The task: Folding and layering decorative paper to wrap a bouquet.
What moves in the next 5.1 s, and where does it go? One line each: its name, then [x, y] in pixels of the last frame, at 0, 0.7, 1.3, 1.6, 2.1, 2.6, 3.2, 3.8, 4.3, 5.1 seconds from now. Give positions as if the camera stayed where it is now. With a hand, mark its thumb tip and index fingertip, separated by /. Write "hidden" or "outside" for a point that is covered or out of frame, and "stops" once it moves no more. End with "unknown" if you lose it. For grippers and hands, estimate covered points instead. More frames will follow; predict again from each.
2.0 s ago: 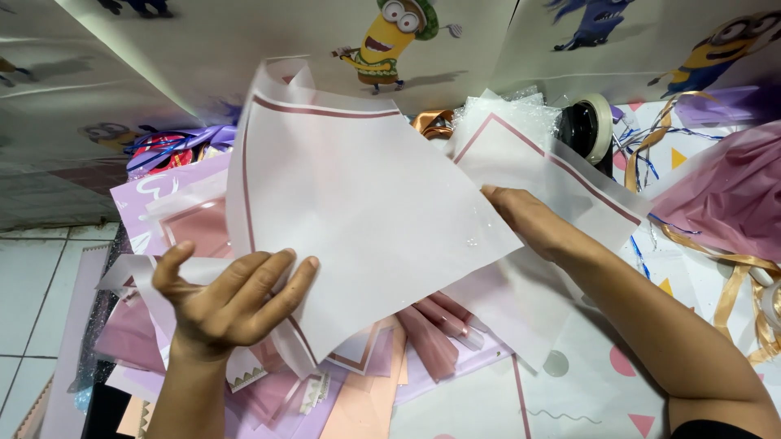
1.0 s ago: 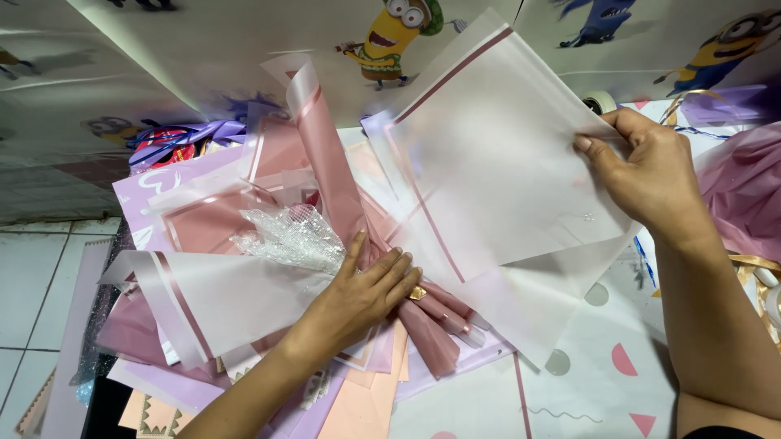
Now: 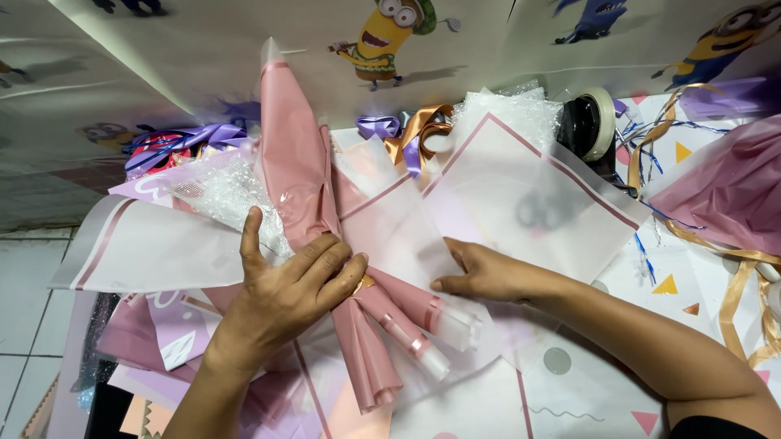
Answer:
pink paper-wrapped bouquet: [290, 219] [318, 242] [316, 256] [318, 254] [318, 258] [317, 257] [317, 257] [274, 257] [302, 286] [302, 286]
translucent wrapping sheet with mauve border: [519, 219] [519, 219] [519, 219] [519, 219] [519, 219] [517, 207] [462, 148] [365, 191] [346, 175] [343, 184]
left hand: [346, 249]/[357, 261] [366, 306]/[389, 303] [373, 315]/[387, 313] [375, 338]/[406, 312] [447, 369]/[446, 331] [445, 352]/[426, 323] [430, 340]/[419, 314] [390, 302]/[352, 316] [305, 243]/[280, 270] [305, 232]/[284, 209]
right hand: [431, 284]/[419, 267] [483, 233]/[488, 212] [481, 281]/[483, 256] [534, 290]/[558, 297] [584, 270]/[617, 298] [581, 226]/[579, 205] [437, 246]/[462, 250] [379, 309]/[370, 254] [409, 287]/[398, 264] [376, 316]/[368, 288]

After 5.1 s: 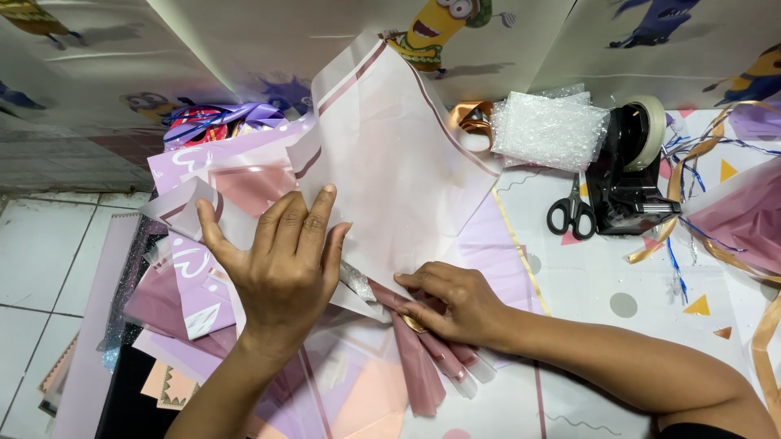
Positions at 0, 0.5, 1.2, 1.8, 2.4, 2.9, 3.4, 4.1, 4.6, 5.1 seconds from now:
translucent wrapping sheet with mauve border: [390, 171] [391, 170] [393, 178] [383, 178] [388, 178] [453, 214] [480, 279] [478, 260] [492, 256] [492, 256]
left hand: [347, 215]/[329, 190] [341, 222]/[333, 194] [427, 298]/[427, 301] [417, 284]/[408, 247] [448, 318]/[426, 289] [465, 359]/[432, 354] [437, 300]/[431, 316] [419, 290]/[430, 311] [437, 287]/[420, 296] [447, 287]/[431, 240]
right hand: [403, 307]/[398, 278] [401, 304]/[394, 250] [405, 306]/[390, 252] [399, 322]/[396, 252] [409, 322]/[397, 265] [502, 282]/[491, 274] [570, 302]/[572, 298] [608, 320]/[572, 307] [604, 319]/[592, 293] [601, 303]/[614, 317]

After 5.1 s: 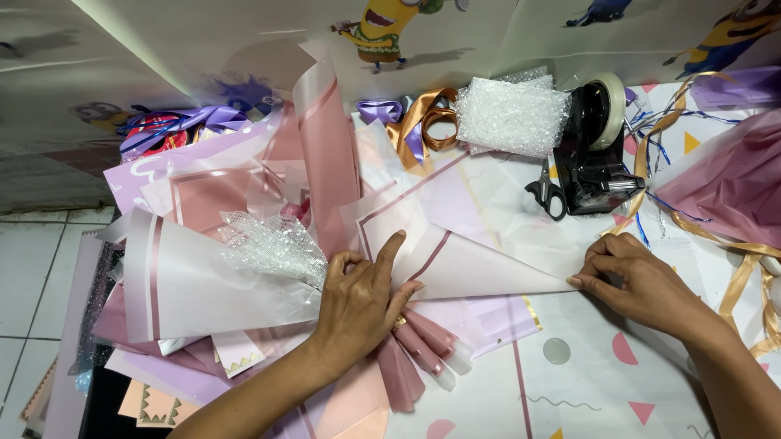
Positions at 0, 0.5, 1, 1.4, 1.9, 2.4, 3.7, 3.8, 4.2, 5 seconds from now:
translucent wrapping sheet with mauve border: [464, 244] [462, 248] [467, 248] [468, 249] [472, 249] [474, 247] [485, 241] stops
left hand: [421, 278]/[400, 233] [398, 260]/[407, 238] [414, 283]/[418, 275] [385, 270]/[413, 255] [422, 295]/[419, 262] [425, 292]/[426, 258] [505, 359]/[516, 291] [504, 359]/[516, 291] [502, 357]/[516, 288] [503, 348]/[515, 287]
right hand: [575, 282]/[589, 294] [568, 290]/[580, 292] [574, 295]/[593, 303] [574, 295]/[588, 305] [576, 295]/[593, 304] [582, 294]/[598, 306] [590, 297]/[610, 308] [589, 300]/[614, 312] [595, 288]/[605, 292] [544, 321]/[542, 284]

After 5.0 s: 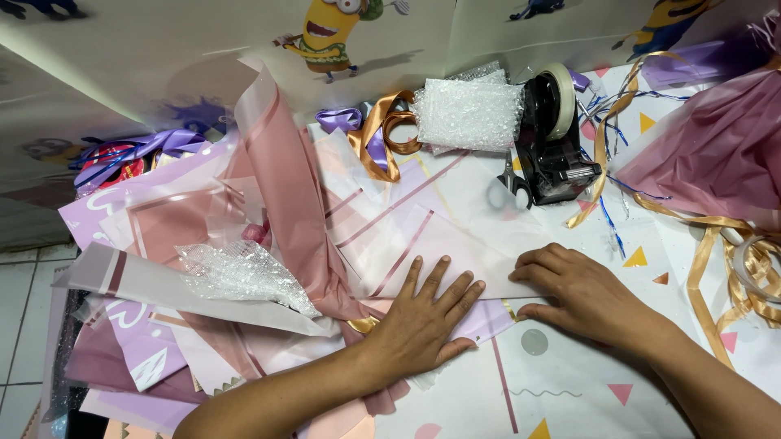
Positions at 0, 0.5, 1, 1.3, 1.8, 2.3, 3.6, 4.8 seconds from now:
translucent wrapping sheet with mauve border: [454, 241] [456, 242] [456, 240] [433, 235] [435, 165] [328, 175] [305, 196] [303, 196]
left hand: [478, 346]/[485, 284] [439, 303]/[461, 282] [433, 287]/[445, 264] [376, 298]/[379, 286] [384, 339]/[373, 317] [356, 348]/[364, 336] [298, 320]/[303, 314] [311, 328]/[345, 300]
right hand: [516, 315]/[512, 278] [522, 309]/[518, 271] [518, 298]/[511, 268] [546, 277]/[538, 267] [489, 238]/[477, 229] [348, 260]/[339, 224] [353, 283]/[331, 231] [340, 284]/[320, 239]

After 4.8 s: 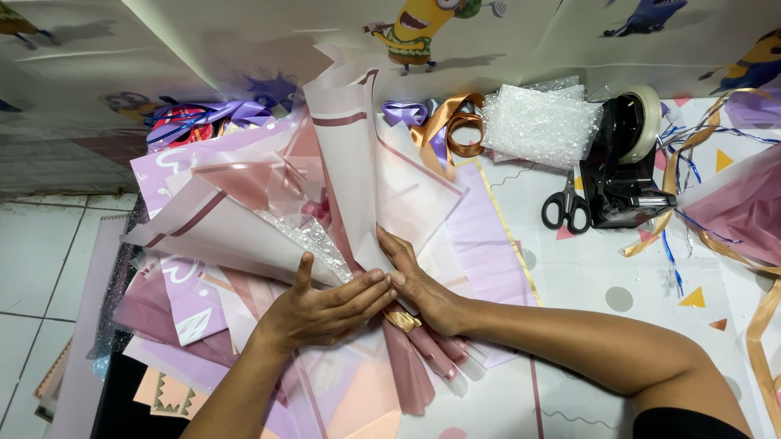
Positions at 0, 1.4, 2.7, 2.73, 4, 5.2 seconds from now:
pink paper-wrapped bouquet: [332, 241] [337, 243] [323, 241] [323, 242] [302, 245] [307, 250]
translucent wrapping sheet with mauve border: [372, 183] [385, 186] [365, 191] [365, 191] [345, 166] [352, 164]
left hand: [360, 314]/[398, 291] [358, 300]/[386, 293] [371, 292]/[380, 292] [371, 292]/[380, 292] [369, 294]/[386, 272] [363, 286]/[387, 274]
right hand: [398, 275]/[379, 228] [379, 270]/[363, 220] [382, 112]/[373, 74] [379, 106]/[369, 65] [384, 226]/[383, 214] [389, 299]/[376, 260]

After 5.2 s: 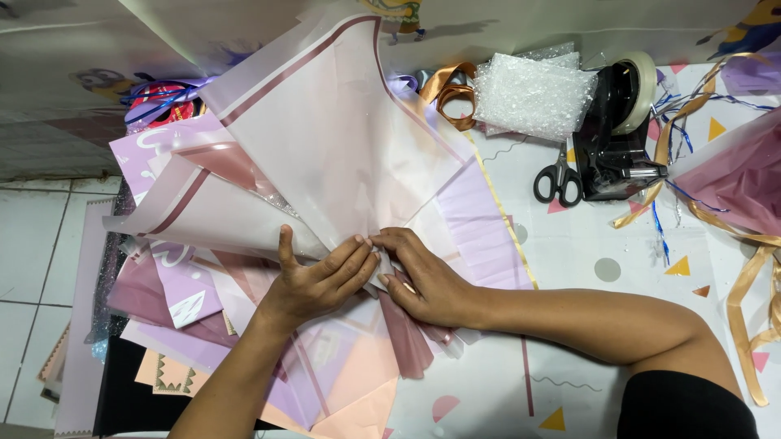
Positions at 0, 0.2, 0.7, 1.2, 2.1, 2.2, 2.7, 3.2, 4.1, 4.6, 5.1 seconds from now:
pink paper-wrapped bouquet: [299, 229] [299, 229] [299, 229] [300, 230] [313, 226] [315, 228] [319, 228] [312, 227] [282, 235] [265, 257] [265, 247]
translucent wrapping sheet with mauve border: [342, 140] [341, 141] [342, 139] [342, 138] [356, 143] [358, 146] [372, 145] [361, 143] [320, 124] [284, 121] [291, 121]
left hand: [357, 264]/[381, 251] [361, 267]/[381, 253] [364, 271]/[375, 258] [364, 270]/[376, 259] [360, 279]/[355, 279] [354, 275]/[357, 278] [342, 271]/[370, 274] [345, 273]/[356, 275] [349, 275]/[358, 269] [360, 261]/[375, 239] [368, 294]/[355, 226]
right hand: [383, 276]/[369, 238] [377, 287]/[368, 239] [373, 302]/[383, 257] [375, 293]/[378, 257] [381, 277]/[378, 262] [382, 275]/[377, 260] [376, 282]/[365, 241] [372, 305]/[359, 238] [413, 261]/[371, 219] [402, 222]/[380, 194] [412, 241]/[377, 211]

